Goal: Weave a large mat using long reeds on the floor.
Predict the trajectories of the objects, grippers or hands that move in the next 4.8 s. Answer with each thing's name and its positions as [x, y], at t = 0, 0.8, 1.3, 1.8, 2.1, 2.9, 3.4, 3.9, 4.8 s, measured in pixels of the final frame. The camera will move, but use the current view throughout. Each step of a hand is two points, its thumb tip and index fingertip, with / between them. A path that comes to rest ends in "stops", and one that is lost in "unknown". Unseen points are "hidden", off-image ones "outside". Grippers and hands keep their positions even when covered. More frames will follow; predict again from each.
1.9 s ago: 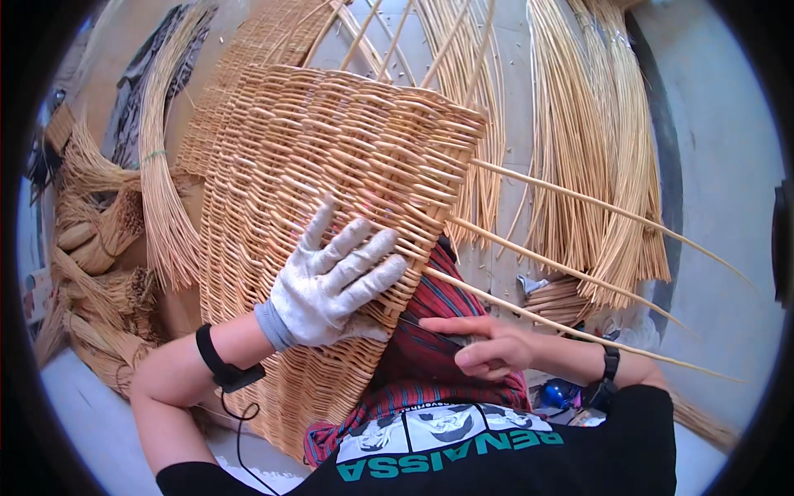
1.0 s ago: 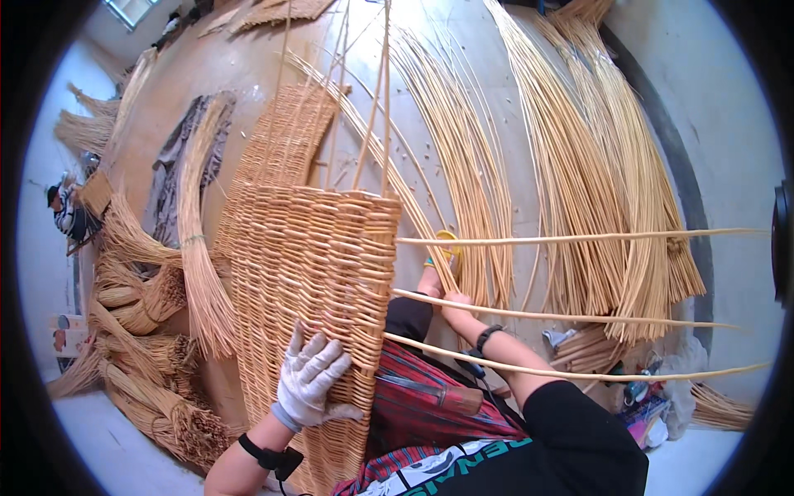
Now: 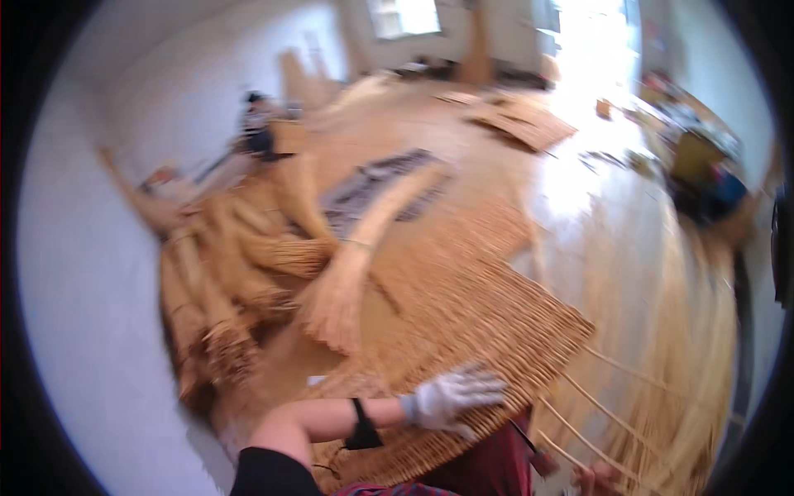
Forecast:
large woven reed mat: [453, 360] [442, 366] [444, 365] [439, 364] [432, 360] [434, 359] [474, 365] [450, 358] [443, 356]
knife with wooden handle: [533, 450] [544, 450] [544, 449] [542, 447] [542, 447] [542, 447] [538, 448] [545, 449] [549, 435]
long single reed: [608, 485] [589, 442] [611, 445] [602, 446] [556, 423] [555, 435] [611, 491] [606, 459] [589, 421]
left hand: [471, 441]/[503, 394] [486, 426]/[511, 396] [489, 425]/[511, 396] [488, 416]/[509, 392] [489, 415]/[510, 390] [490, 415]/[511, 387] [473, 438]/[504, 396] [481, 436]/[505, 397] [487, 429]/[516, 392]
right hand: [578, 477]/[590, 473] [578, 434]/[586, 427] [583, 433]/[587, 433] [569, 435]/[571, 438] [571, 429]/[574, 432] [567, 442]/[567, 443] [551, 443]/[532, 437] [543, 435]/[526, 420] [564, 418]/[549, 420]

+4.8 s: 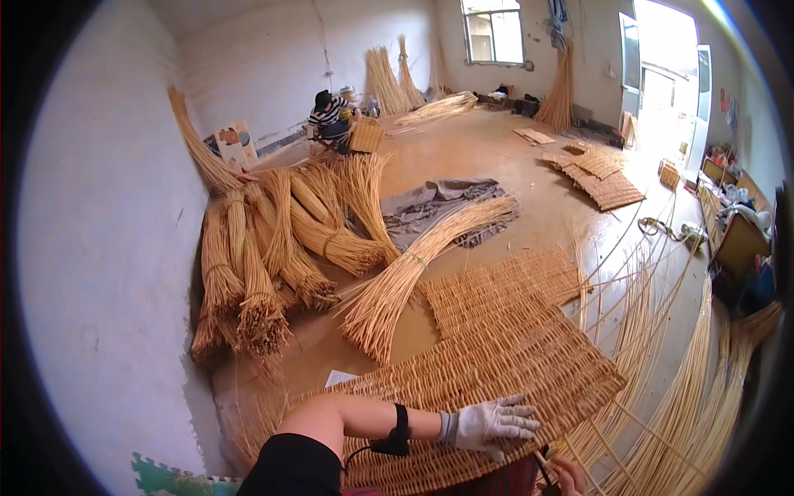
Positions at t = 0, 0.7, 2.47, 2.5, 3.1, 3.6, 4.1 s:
large woven reed mat: [478, 384] [498, 399] [497, 385] [501, 383] [514, 400] [514, 398] [522, 393]
knife with wooden handle: [547, 481] outside outside outside outside outside outside
long single reed: [588, 475] outside outside outside outside outside outside
left hand: [495, 462]/[534, 433] [485, 463]/[524, 437] [489, 468]/[528, 434] [490, 469]/[529, 434] [489, 472]/[540, 433] [490, 470]/[539, 432] [479, 474]/[535, 441]
right hand: [566, 468]/[551, 467] outside/[543, 490] outside/[518, 493] outside/[516, 493] outside outside/[522, 493] outside/[519, 495]

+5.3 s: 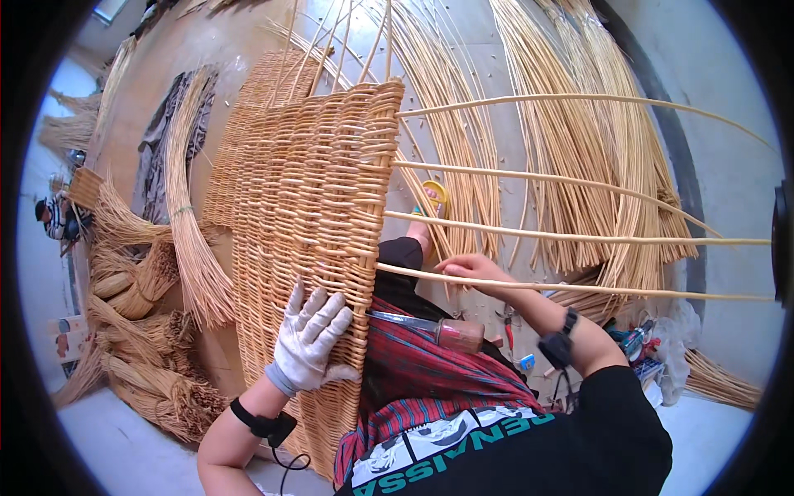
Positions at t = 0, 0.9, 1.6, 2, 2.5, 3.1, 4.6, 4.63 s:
large woven reed mat: [310, 236] [298, 247] [299, 273] [297, 268] [302, 247] [314, 240] [282, 279] [282, 276]
knife with wooden handle: [434, 329] [438, 317] [441, 317] [448, 319] [448, 321] [443, 312] hidden hidden
long single reed: [577, 288] [583, 288] [587, 293] [541, 288] [564, 290] [550, 283] [515, 225] [516, 222]
long single reed: hidden [534, 252] [599, 372] [560, 336] [567, 349] [555, 310] [483, 264] [484, 261]
left hand: [362, 379]/[349, 310] [365, 363]/[353, 302] [368, 364]/[349, 294] [370, 368]/[357, 291] [368, 354]/[361, 293] [371, 358]/[364, 294] [380, 363]/[387, 281] [380, 359]/[385, 277]
right hand: [444, 269]/[433, 271] [580, 272]/[571, 275] [470, 340]/[481, 338] [500, 326]/[514, 324] [466, 319]/[449, 314] [441, 307]/[415, 298] [499, 275]/[488, 253] [499, 274]/[488, 252]

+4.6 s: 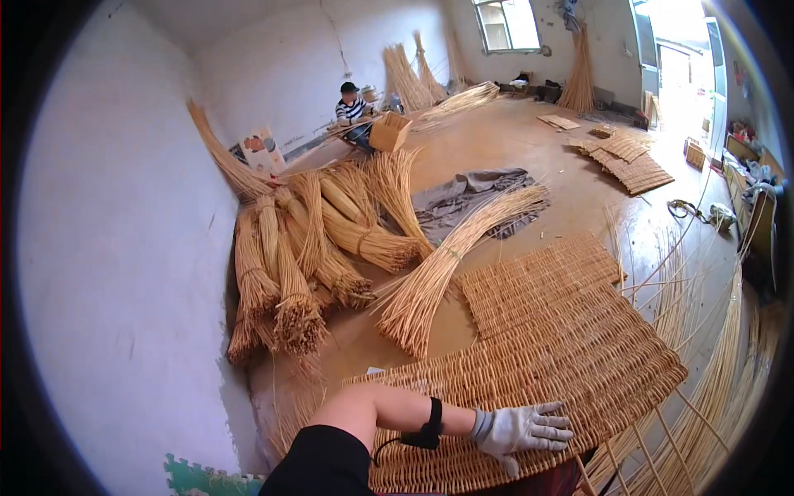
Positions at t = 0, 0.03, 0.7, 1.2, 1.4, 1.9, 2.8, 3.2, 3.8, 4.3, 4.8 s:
large woven reed mat: [527, 384] [529, 383] [526, 388] [535, 388] [527, 385] [552, 379] [564, 388] [567, 387] [573, 389] [573, 384] [564, 379]
knife with wooden handle: hidden hidden [571, 489] [561, 495] [553, 483] [555, 487] outside [560, 494] outside [547, 495] [554, 479]
long single reed: [649, 461] [650, 461] [634, 477] outside outside outside [652, 495] [649, 495] outside outside [662, 485]
long single reed: [618, 471] [619, 471] [605, 489] outside outside outside outside outside outside outside outside
left hand: [507, 476]/[567, 443] [510, 475]/[568, 440] [512, 479]/[570, 439] [512, 472]/[568, 431] [521, 465]/[570, 428] [523, 460]/[568, 421] [518, 466]/[567, 427] [515, 466]/[569, 430] [509, 470]/[561, 441] [509, 468]/[560, 434] [497, 461]/[536, 429]
right hand: [603, 491]/[607, 477] [603, 490]/[607, 477] outside/[563, 489] outside/[565, 488] outside/[555, 479] outside/[559, 485] outside/[558, 487] outside/[558, 489] outside outside/[537, 474] [565, 474]/[563, 473]

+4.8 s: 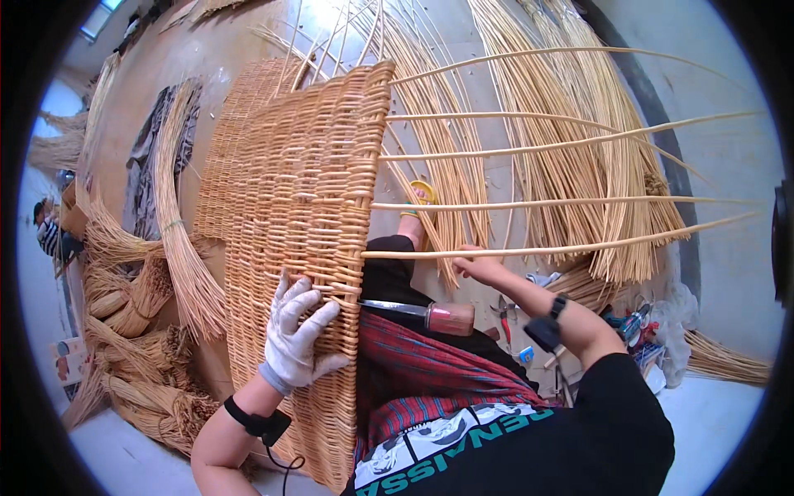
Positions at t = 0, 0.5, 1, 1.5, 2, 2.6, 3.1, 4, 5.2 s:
large woven reed mat: [298, 236] [297, 217] [297, 215] [289, 219] [283, 242] [293, 256] [290, 257] [302, 260] [273, 284]
knife with wooden handle: [424, 312] [422, 338] [423, 343] [434, 323] [436, 309] [439, 304] [442, 302] [450, 311] [431, 308]
long single reed: [564, 201] [554, 250] [539, 247] [548, 226] [580, 220] [590, 220] [608, 225] [591, 220] [504, 217]
long single reed: [564, 249] [552, 307] [542, 307] [544, 279] [573, 262] [586, 258] [597, 264] [593, 266] [488, 268]
long single reed: hidden hidden [388, 159] [407, 182] [442, 200] [520, 222] [528, 201] [577, 307] [498, 269]
left hand: [353, 363]/[335, 308] [343, 357]/[338, 326] [339, 357]/[335, 329] [350, 349]/[346, 317] [351, 336]/[349, 308] [355, 330]/[353, 304] [357, 327]/[353, 300] [372, 348]/[354, 295] [384, 339]/[368, 282]
right hand: [447, 257]/[446, 254] [431, 256]/[438, 232] [440, 240]/[436, 233] [443, 238]/[447, 239] [488, 290]/[481, 277] [532, 277]/[535, 274] [540, 262]/[542, 258] [494, 307]/[512, 305] [470, 297]/[456, 268]

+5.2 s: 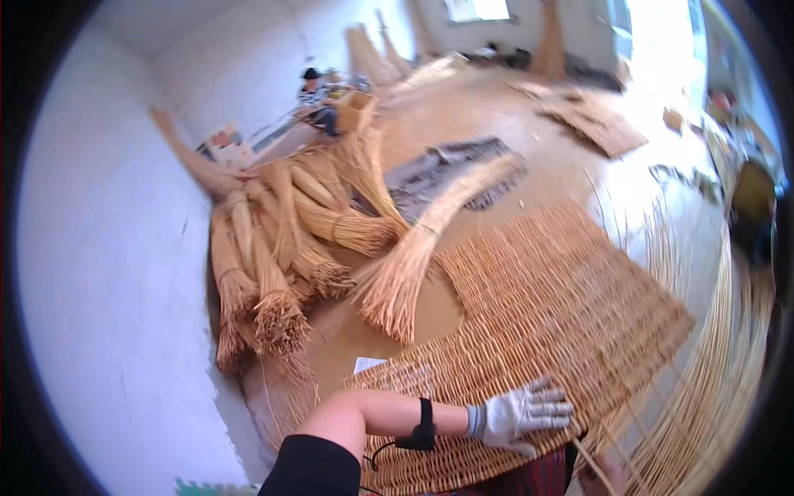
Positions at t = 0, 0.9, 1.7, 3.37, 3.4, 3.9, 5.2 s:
large woven reed mat: [521, 366] [541, 373] [554, 372] [559, 360] [560, 357] [558, 341] [502, 389]
knife with wooden handle: [579, 461] [550, 486] [554, 485] [557, 467] [557, 465] [535, 462] hidden
long single reed: [658, 440] hidden [678, 446] [673, 436] [677, 433] [673, 422] [688, 422]
long single reed: [627, 461] hidden [659, 469] [648, 466] [654, 462] [650, 458] [676, 432]
long single reed: [603, 477] outside [627, 492] outside outside outside [650, 449]
long single reed: hidden hidden hidden hidden hidden [598, 353] [607, 448]
left hand: [533, 456]/[571, 420] [514, 454]/[559, 407] [518, 462]/[569, 409] [457, 468]/[511, 422] [462, 463]/[513, 416] [466, 463]/[512, 424] outside
right hand: [574, 480]/[584, 458] outside/[557, 487] outside/[552, 475] [554, 485]/[546, 447] [561, 477]/[550, 443] [539, 442]/[553, 439] [595, 464]/[599, 454]

